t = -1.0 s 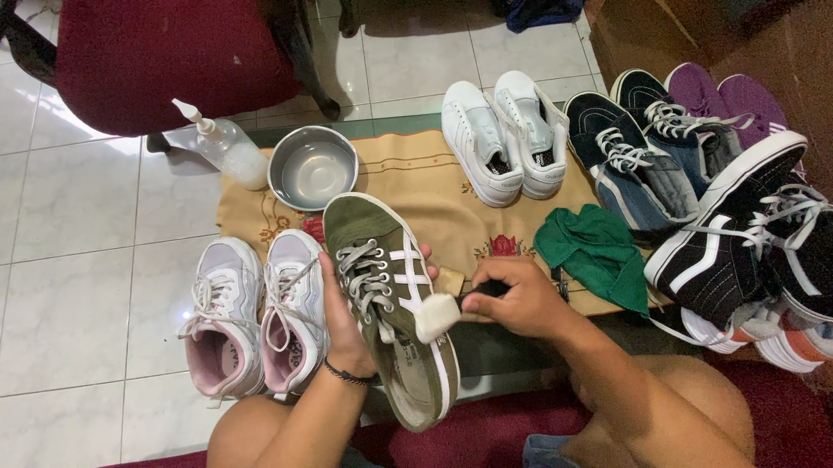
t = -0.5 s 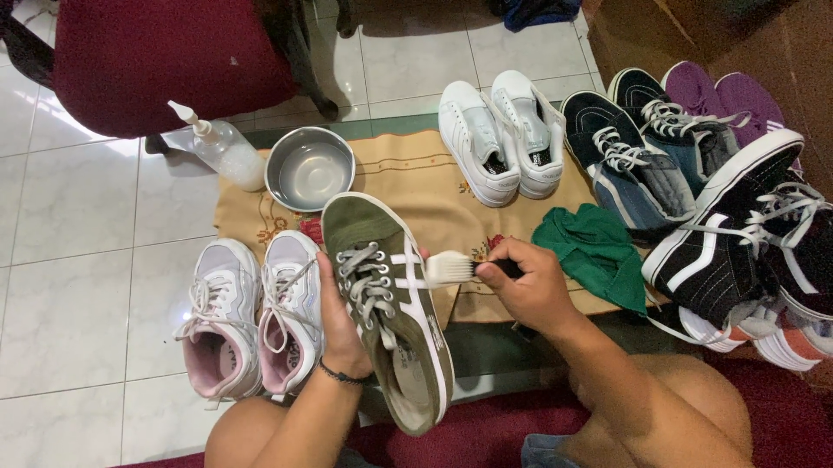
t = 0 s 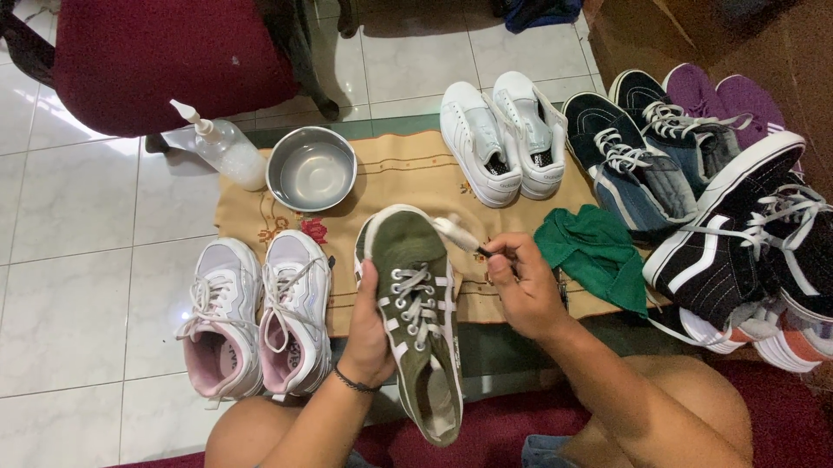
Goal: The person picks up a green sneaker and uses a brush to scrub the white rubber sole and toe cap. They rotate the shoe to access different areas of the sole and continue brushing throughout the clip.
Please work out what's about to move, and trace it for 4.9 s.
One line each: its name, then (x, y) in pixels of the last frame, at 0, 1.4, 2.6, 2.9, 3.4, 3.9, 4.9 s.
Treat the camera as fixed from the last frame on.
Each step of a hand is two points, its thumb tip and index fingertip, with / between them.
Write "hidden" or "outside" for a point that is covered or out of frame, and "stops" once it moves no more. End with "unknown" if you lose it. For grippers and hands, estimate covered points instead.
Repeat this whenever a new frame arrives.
green sneaker with white stripes: (414, 319) (463, 358) (459, 352) (454, 352) (450, 344) (449, 345) (426, 326)
black-handled brush with white head: (474, 246) (516, 262) (505, 247) (471, 309) (484, 283) (488, 282) (506, 231)
left hand: (372, 262)/(428, 250) (443, 311)/(454, 278) (430, 298)/(444, 266) (424, 298)/(438, 267) (423, 296)/(433, 262) (417, 295)/(437, 258) (369, 269)/(448, 270)
right hand: (496, 258)/(490, 250) (535, 225)/(545, 256) (529, 217)/(548, 250) (484, 269)/(512, 294) (504, 250)/(528, 278) (512, 246)/(531, 277) (517, 234)/(494, 260)

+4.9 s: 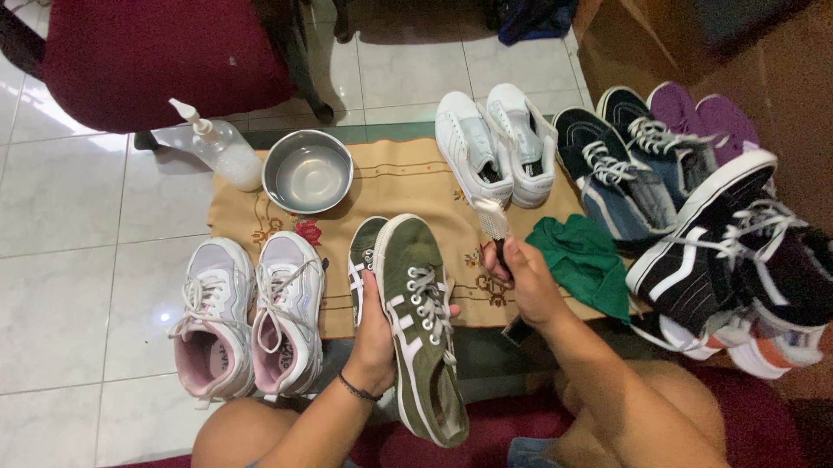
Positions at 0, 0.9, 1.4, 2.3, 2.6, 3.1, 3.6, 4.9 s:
green sneaker with white stripes: (419, 328) (434, 363) (414, 370) (431, 348) (431, 350) (434, 357) (431, 352) (440, 359)
black-handled brush with white head: (498, 238) (477, 264) (468, 329) (453, 322) (463, 307) (460, 312) (468, 318) (462, 323)
left hand: (365, 271)/(442, 274) (431, 323)/(464, 339) (416, 360)/(425, 348) (439, 361)/(427, 333) (435, 365)/(421, 328) (450, 370)/(411, 315) (425, 356)/(402, 321) (438, 366)/(408, 331)
right hand: (509, 241)/(487, 265) (488, 285)/(480, 276) (479, 347)/(473, 335) (463, 334)/(460, 320) (476, 320)/(473, 309) (469, 327)/(468, 311) (474, 339)/(479, 323) (475, 341)/(466, 318)

